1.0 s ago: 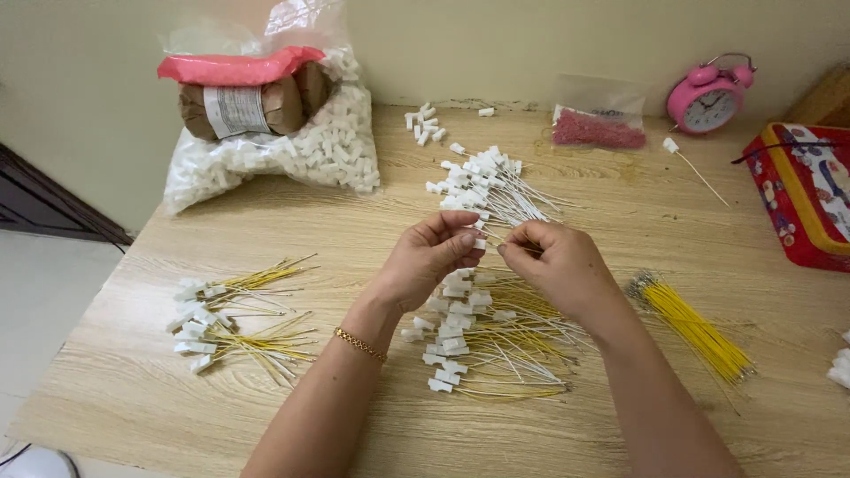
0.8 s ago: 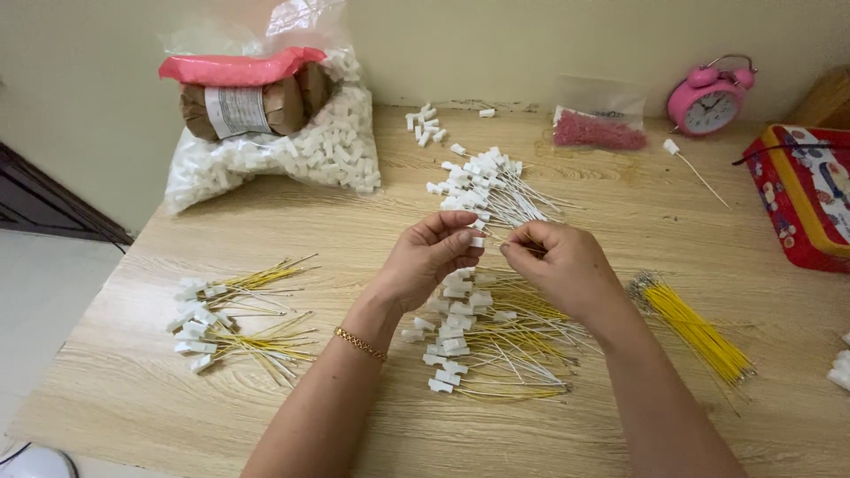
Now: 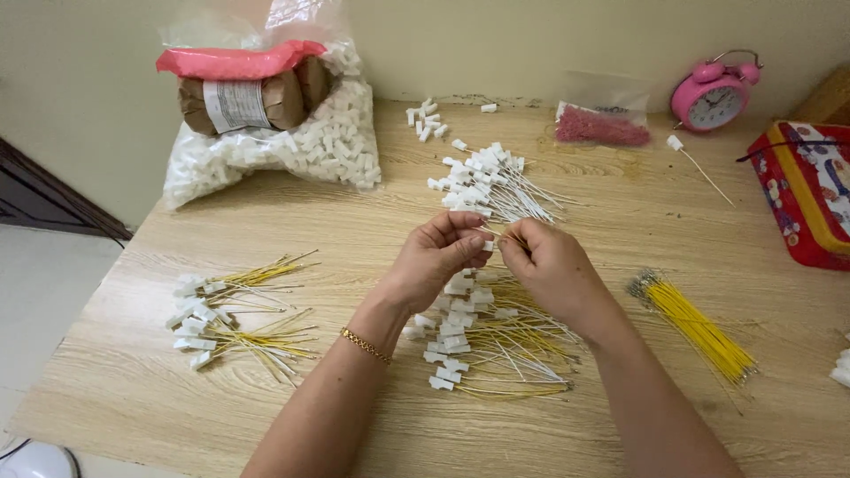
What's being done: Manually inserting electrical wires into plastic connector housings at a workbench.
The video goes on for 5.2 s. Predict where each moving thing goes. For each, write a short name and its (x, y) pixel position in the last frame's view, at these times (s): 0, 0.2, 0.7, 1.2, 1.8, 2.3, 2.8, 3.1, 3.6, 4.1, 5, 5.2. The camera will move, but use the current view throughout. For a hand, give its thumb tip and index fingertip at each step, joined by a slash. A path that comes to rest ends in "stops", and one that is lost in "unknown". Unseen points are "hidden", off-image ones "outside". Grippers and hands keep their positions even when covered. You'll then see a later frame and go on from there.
white connector with white wire: hidden hidden (474, 216) (480, 222) (477, 236) (483, 242) (485, 243) (488, 243) hidden hidden hidden hidden
white connector with white wire: hidden hidden hidden hidden hidden hidden hidden hidden (472, 227) (468, 224) (481, 243) (484, 245)
small bunch of yellow wires: (505, 238) (505, 237) (545, 210) (525, 224) (505, 235) (504, 240) (508, 242) (509, 242) (542, 216) (520, 229) (507, 242) (506, 242)
left hand: (480, 239)/(480, 220) (482, 239)/(481, 219) (466, 227)/(466, 215) (470, 234)/(471, 224) (470, 232)/(474, 222) (475, 236)/(477, 228) (476, 236)/(478, 229) (479, 238)/(481, 231) (470, 237)/(474, 223) stops
right hand: (501, 249)/(503, 256) (502, 250)/(500, 251) (542, 213)/(537, 196) (521, 236)/(515, 230) (509, 244)/(501, 244) (509, 245)/(498, 250) (499, 251)/(499, 251) (498, 252)/(496, 252) (536, 217)/(532, 216) (515, 241)/(514, 236) (506, 247)/(506, 246) (509, 248)/(504, 244)

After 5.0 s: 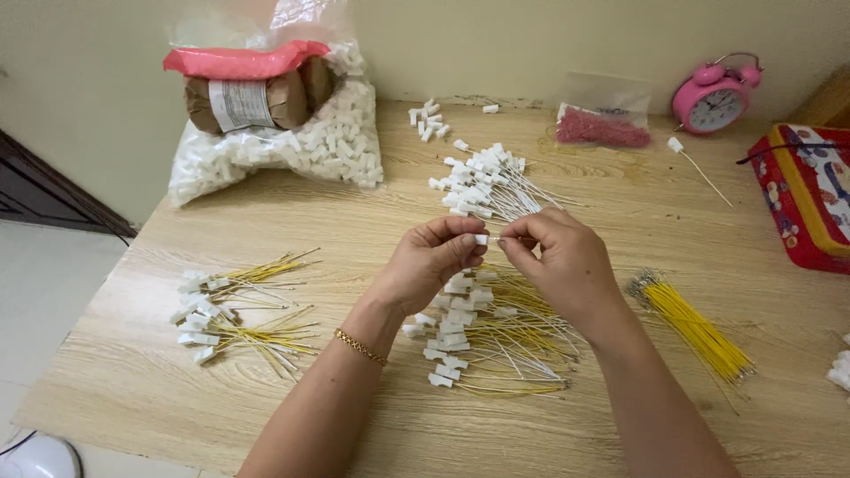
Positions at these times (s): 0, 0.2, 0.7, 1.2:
white connector with white wire: (481, 240) (484, 242) (486, 246) (463, 262)
left hand: (471, 238)/(477, 224) (473, 240)/(480, 228) (476, 241)/(481, 232) (492, 263)/(497, 250)
right hand: (506, 244)/(505, 243) (508, 245)/(503, 241) (500, 253)/(498, 253) (480, 281)/(500, 255)

